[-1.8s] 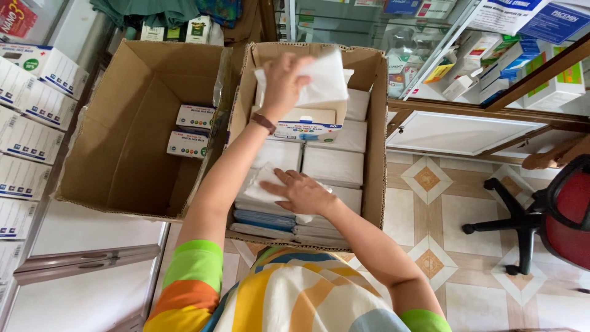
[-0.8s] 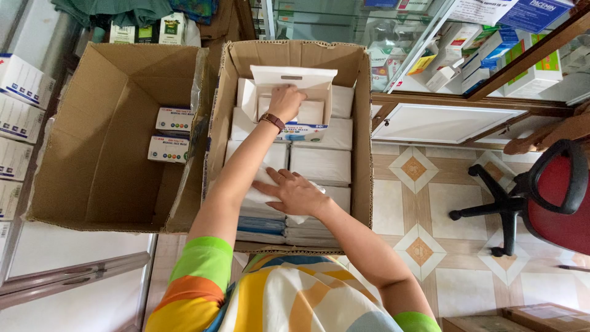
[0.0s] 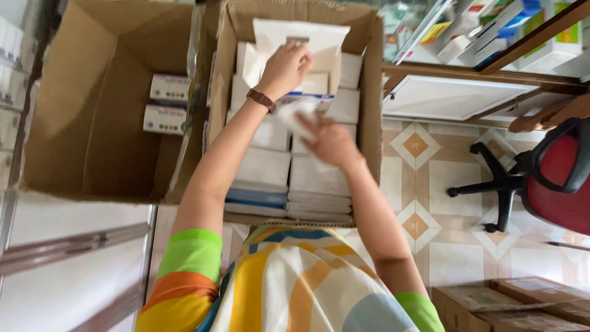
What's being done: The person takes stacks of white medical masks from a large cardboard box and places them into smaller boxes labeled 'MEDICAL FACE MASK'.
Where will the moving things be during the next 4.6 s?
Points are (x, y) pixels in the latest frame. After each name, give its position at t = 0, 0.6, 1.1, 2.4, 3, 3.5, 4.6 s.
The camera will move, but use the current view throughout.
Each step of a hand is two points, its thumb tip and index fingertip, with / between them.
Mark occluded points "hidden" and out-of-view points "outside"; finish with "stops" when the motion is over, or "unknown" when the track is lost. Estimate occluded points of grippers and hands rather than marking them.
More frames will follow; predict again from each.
white folded wiping cloth: (307, 129) (322, 126) (320, 128) (283, 133) (330, 88) (308, 99) (272, 138)
wrapped stack of white masks: (261, 169) (261, 169) (255, 169) (284, 90) (305, 130) (286, 83) (290, 104)
left hand: (310, 65)/(305, 63) (274, 154)/(278, 148) (271, 166)/(281, 149) (275, 76)/(313, 78) (296, 91)/(331, 87) (277, 85)/(300, 73) (295, 94)/(327, 86)
right hand: (300, 138)/(299, 111) (313, 126)/(315, 100) (311, 130)/(312, 103) (278, 158)/(265, 134) (311, 110)/(323, 80) (302, 126)/(301, 97) (273, 165)/(252, 142)

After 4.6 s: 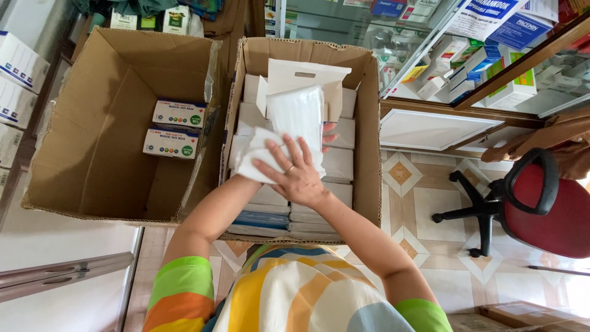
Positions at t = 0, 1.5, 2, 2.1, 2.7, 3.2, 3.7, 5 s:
white folded wiping cloth: (272, 159) (290, 188) (294, 191) (294, 190) (297, 191) (300, 189) (322, 164) (329, 131)
wrapped stack of white masks: (297, 124) (299, 74) (342, 95) (339, 98) (322, 105) (318, 109) (301, 120) (301, 120)
wrapped stack of white masks: (260, 153) (260, 153) (260, 153) (260, 153) (260, 153) (260, 153) (260, 153) (289, 142)
left hand: (295, 120)/(322, 114) (260, 65)/(258, 54) (318, 85)/(320, 80) (318, 88)/(321, 82) (303, 99)/(309, 99) (319, 105)/(310, 108) (281, 152)/(279, 147) (299, 139)/(301, 124)
right hand: (271, 184)/(254, 161) (281, 198)/(272, 181) (282, 200)/(273, 184) (283, 199)/(274, 184) (284, 200)/(274, 185) (287, 195)/(279, 179) (313, 164)/(311, 148) (323, 136)/(329, 114)

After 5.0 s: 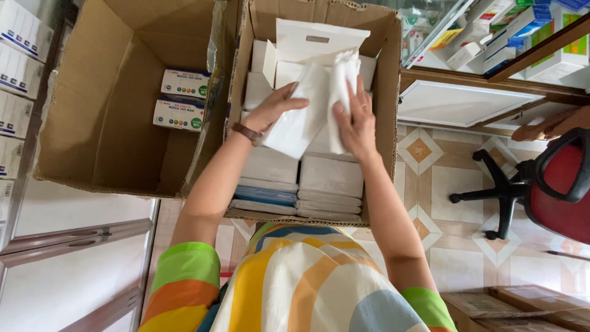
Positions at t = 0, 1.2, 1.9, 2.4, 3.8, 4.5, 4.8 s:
white folded wiping cloth: (344, 100) (342, 88) (358, 104) (284, 127) (296, 143) (292, 160) (296, 159)
wrapped stack of white masks: (300, 111) (319, 130) (317, 100) (310, 82) (265, 60) (321, 58) (317, 74)
left hand: (310, 107)/(314, 91) (318, 114)/(331, 94) (305, 92)/(307, 70) (302, 83)/(325, 74) (255, 42)/(253, 19) (322, 54)/(341, 34) (323, 77)/(340, 60)
right hand: (336, 105)/(345, 80) (328, 105)/(341, 77) (362, 100)/(349, 88) (280, 153)/(273, 123) (288, 154)/(285, 127) (287, 170)/(278, 149) (288, 169)/(280, 149)

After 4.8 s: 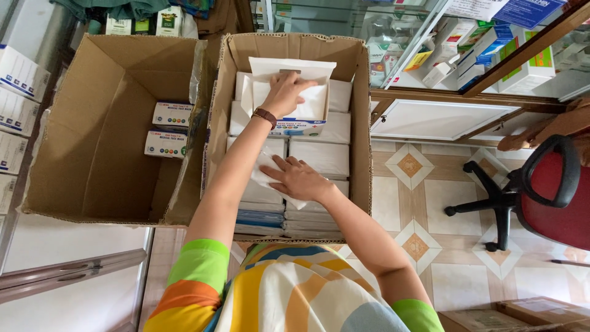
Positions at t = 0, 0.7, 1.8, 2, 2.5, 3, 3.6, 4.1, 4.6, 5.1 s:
white folded wiping cloth: (278, 177) (285, 182) (323, 128) (322, 127) (330, 123) (301, 112) (252, 161) (294, 119) (285, 142) (340, 126)
wrapped stack of white masks: (320, 158) (320, 158) (320, 158) (315, 158) (292, 140) (251, 145) (256, 131) (257, 157) (257, 130) (273, 127)
left hand: (301, 99)/(316, 84) (315, 101)/(309, 100) (315, 164)/(299, 141) (318, 152)/(300, 139) (300, 139)/(298, 124) (257, 115)/(286, 113) (248, 116)/(295, 113) (263, 119)/(292, 118) (258, 116)/(274, 99) (278, 122)/(279, 111)
right hand: (271, 188)/(262, 169) (273, 186)/(264, 166) (320, 127)/(327, 109) (320, 127)/(325, 109) (326, 123)/(336, 105) (294, 142)/(296, 118) (258, 187)/(237, 165) (284, 142)/(292, 117) (283, 152)/(289, 127) (346, 125)/(336, 115)

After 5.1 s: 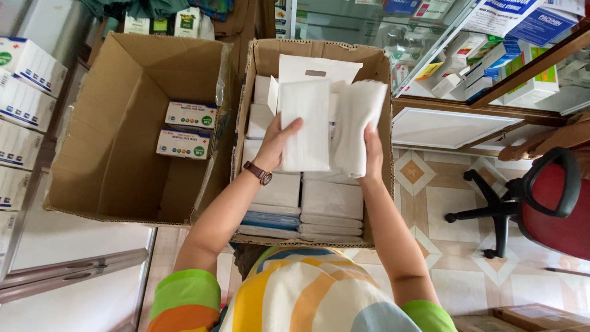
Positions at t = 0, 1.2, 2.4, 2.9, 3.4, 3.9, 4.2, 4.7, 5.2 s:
white folded wiping cloth: (360, 127) (345, 123) (380, 123) (378, 123) (356, 140) (325, 194) (325, 201) (329, 198) (329, 198)
wrapped stack of white masks: (304, 125) (324, 160) (330, 98) (329, 99) (323, 92) (323, 92) (323, 92) (323, 92) (323, 104)
left hand: (300, 121)/(299, 110) (323, 163)/(326, 141) (321, 98)/(329, 94) (313, 114)/(334, 96) (308, 115)/(316, 104) (301, 116)/(307, 98) (308, 127)/(307, 115) (314, 137)/(316, 125) (299, 120)/(310, 96)
right hand: (368, 126)/(355, 117) (332, 129)/(342, 106) (375, 119)/(380, 107) (374, 119)/(378, 107) (348, 138)/(357, 124) (313, 200)/(307, 189) (311, 196)/(307, 179) (337, 135)/(334, 122) (336, 143)/(332, 129)

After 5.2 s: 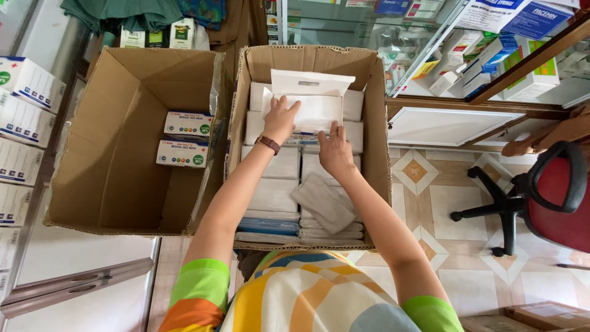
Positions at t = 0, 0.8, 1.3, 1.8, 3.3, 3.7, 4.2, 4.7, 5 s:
white folded wiping cloth: (323, 203) (323, 203) (323, 203) (323, 203) (323, 203) (323, 203) (323, 203) (323, 203) (312, 194)
medical face mask box: (305, 113) (307, 111) (307, 109) (304, 116) (305, 113) (309, 112) (311, 116) (231, 72) (167, 140)
left hand: (289, 126)/(299, 102) (322, 119)/(311, 97) (291, 112)/(285, 89) (304, 151)/(305, 122) (275, 132)/(275, 109) (293, 119)/(298, 105) (307, 131)/(316, 104) (215, 101)/(200, 83) (171, 151)/(158, 125)
right hand: (327, 148)/(322, 134) (329, 145)/(324, 126) (327, 125)/(336, 104) (346, 78)/(359, 78) (324, 133)/(319, 114) (329, 132)/(319, 112) (331, 135)/(325, 114) (340, 127)/(336, 116) (277, 188)/(269, 173)

